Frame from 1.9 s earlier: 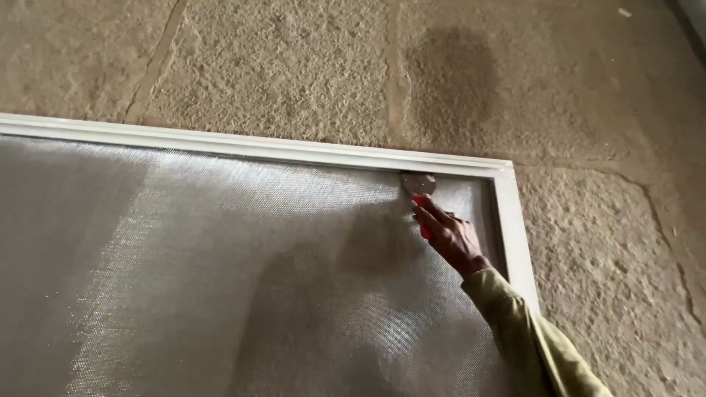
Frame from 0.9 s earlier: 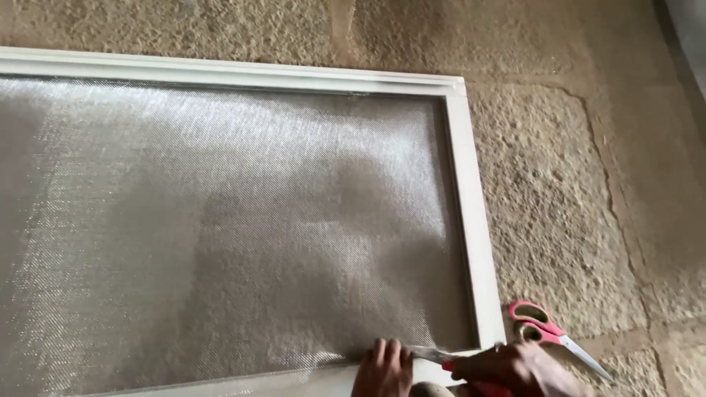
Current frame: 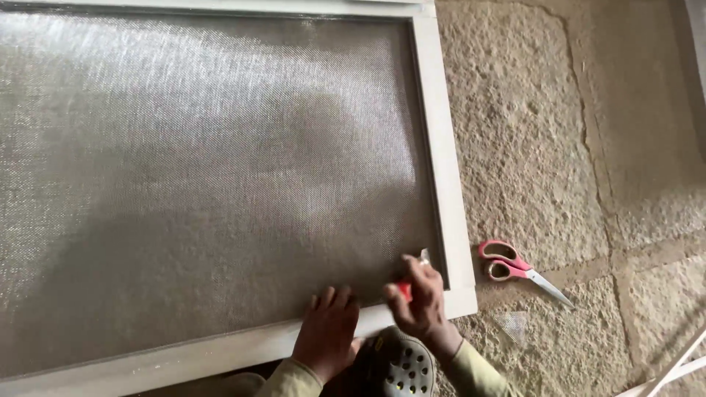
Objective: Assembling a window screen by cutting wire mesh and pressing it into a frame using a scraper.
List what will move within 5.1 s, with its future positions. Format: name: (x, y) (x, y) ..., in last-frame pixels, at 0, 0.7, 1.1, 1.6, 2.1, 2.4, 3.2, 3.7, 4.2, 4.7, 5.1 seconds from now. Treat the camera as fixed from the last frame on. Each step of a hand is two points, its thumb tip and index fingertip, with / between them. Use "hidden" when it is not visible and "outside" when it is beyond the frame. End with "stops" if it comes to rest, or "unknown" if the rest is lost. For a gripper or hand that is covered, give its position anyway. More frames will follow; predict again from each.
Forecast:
red-handled metal scraper: (411, 280) (413, 279) (444, 248) (304, 268) (293, 279) (287, 284) (317, 277) (391, 269) (418, 257) (235, 300) (221, 304)
left hand: (362, 342)/(358, 305) (355, 334)/(362, 303) (317, 346)/(309, 315) (267, 345)/(266, 327) (262, 364)/(268, 349) (258, 360)/(261, 351) (287, 383)/(279, 336) (286, 355)/(283, 327) (284, 356)/(278, 327) (206, 384)/(198, 360) (192, 385)/(188, 374)
right hand: (394, 280)/(405, 261) (369, 286)/(391, 293) (433, 258)/(435, 246) (347, 198)/(319, 221) (300, 225)/(294, 240) (290, 232)/(289, 249) (324, 241)/(319, 254) (395, 239)/(388, 250) (427, 223)/(421, 239) (253, 247)/(246, 257) (233, 248)/(229, 263)

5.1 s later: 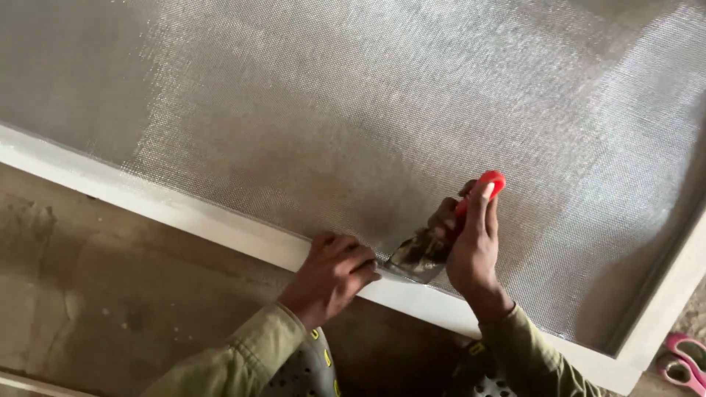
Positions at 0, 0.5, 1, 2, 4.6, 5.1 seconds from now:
red-handled metal scraper: (441, 232) (424, 240) (496, 267) outside hidden hidden
pink-handled scissors: (689, 373) (689, 373) (689, 373) (689, 373) (18, 305) (89, 281)
left hand: (374, 283)/(371, 272) (375, 301)/(366, 272) (405, 307)/(417, 259) (425, 271)/(413, 250) (88, 257)/(92, 229) (281, 233)/(262, 214)
right hand: (488, 187)/(467, 198) (457, 225)/(442, 236) (527, 224)/(507, 229) outside outside outside

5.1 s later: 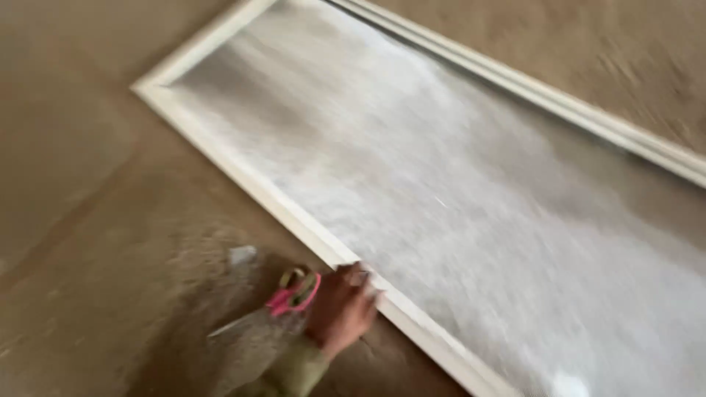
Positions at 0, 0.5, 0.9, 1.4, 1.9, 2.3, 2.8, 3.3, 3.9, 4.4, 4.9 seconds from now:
red-handled metal scraper: hidden (566, 340) (555, 353) (548, 360) (538, 336) (521, 330) (523, 333) (509, 324) (515, 332) (491, 310) (507, 322)
left hand: (373, 294)/(361, 277) (473, 384)/(477, 356) (487, 385)/(479, 377) (476, 373)/(463, 367) (461, 371)/(455, 357) (458, 367)/(456, 361) (461, 367)/(451, 348) (441, 352)/(440, 348) (442, 355)/(431, 341) (434, 335)/(434, 333) (443, 394)/(445, 335)
right hand: (662, 203)/(618, 204) (627, 305)/(589, 294) (609, 316)/(578, 310) (594, 323)/(565, 319) (591, 303)/(565, 299) (572, 290)/(547, 292) (562, 318)/(543, 310) (566, 284)/(541, 285) (564, 299)/(539, 303) (536, 263)/(514, 272) (540, 306)/(521, 300)

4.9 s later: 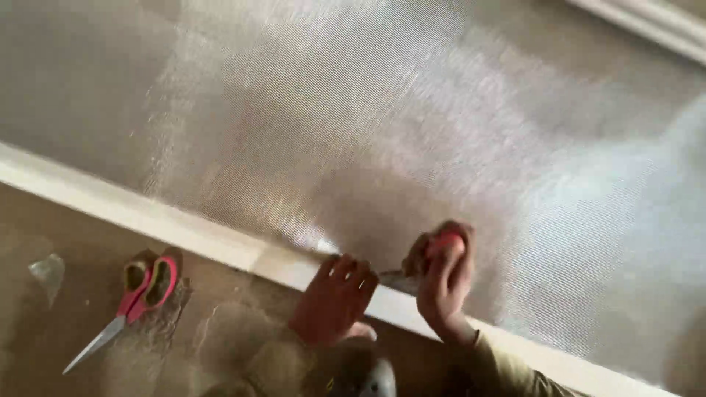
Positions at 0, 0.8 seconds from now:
red-handled metal scraper: (425, 262) (511, 306)
left hand: (374, 334)/(369, 275) (381, 319)/(384, 265)
right hand: (457, 241)/(439, 231) (596, 263)/(554, 253)

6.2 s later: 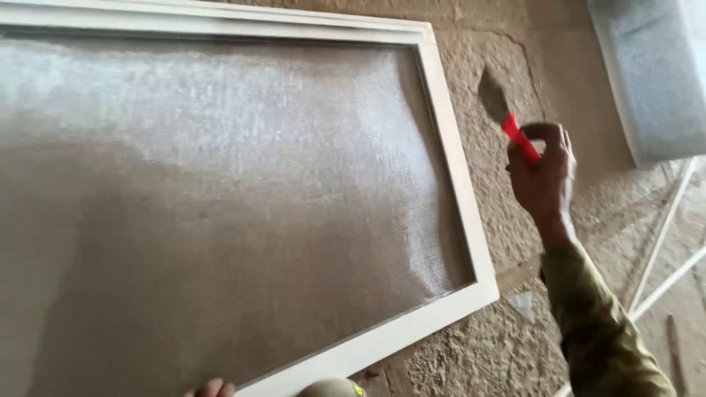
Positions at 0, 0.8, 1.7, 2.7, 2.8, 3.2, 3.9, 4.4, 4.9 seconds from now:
red-handled metal scraper: (509, 121) (295, 270) (157, 329) (141, 350) (169, 326) (198, 304) (203, 282) (198, 285) (143, 319)
right hand: (513, 136)/(527, 123) (334, 209)/(306, 189) (160, 248)/(145, 262) (150, 282)/(146, 295) (163, 261)/(159, 280) (202, 241)/(191, 254) (230, 211)/(210, 222) (219, 211)/(200, 224) (143, 241)/(133, 252)

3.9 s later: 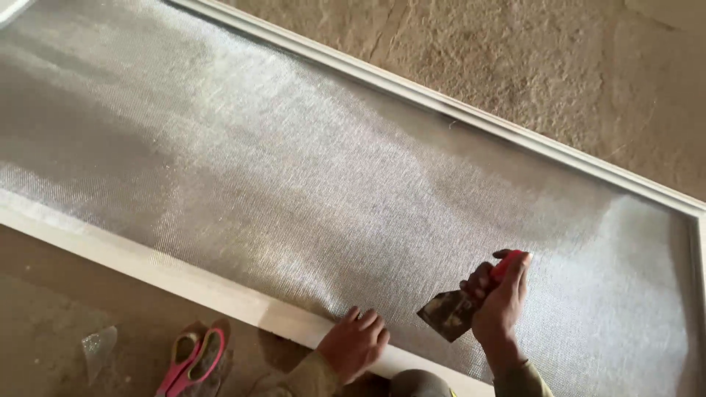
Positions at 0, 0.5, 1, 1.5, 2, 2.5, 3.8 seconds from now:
red-handled metal scraper: (472, 296) (467, 295) (436, 294) (388, 318) (396, 315) (397, 325) (432, 292)
left hand: (381, 347)/(378, 335) (388, 351)/(385, 340) (394, 375)/(394, 355) (326, 370)/(331, 357) (340, 362)/(336, 352) (339, 361)/(340, 344) (340, 348)/(335, 346)
right hand: (528, 257)/(496, 258) (520, 254)/(489, 256) (480, 246)/(453, 250) (424, 267)/(402, 273) (430, 263)/(410, 274) (428, 269)/(410, 288) (482, 248)/(452, 256)

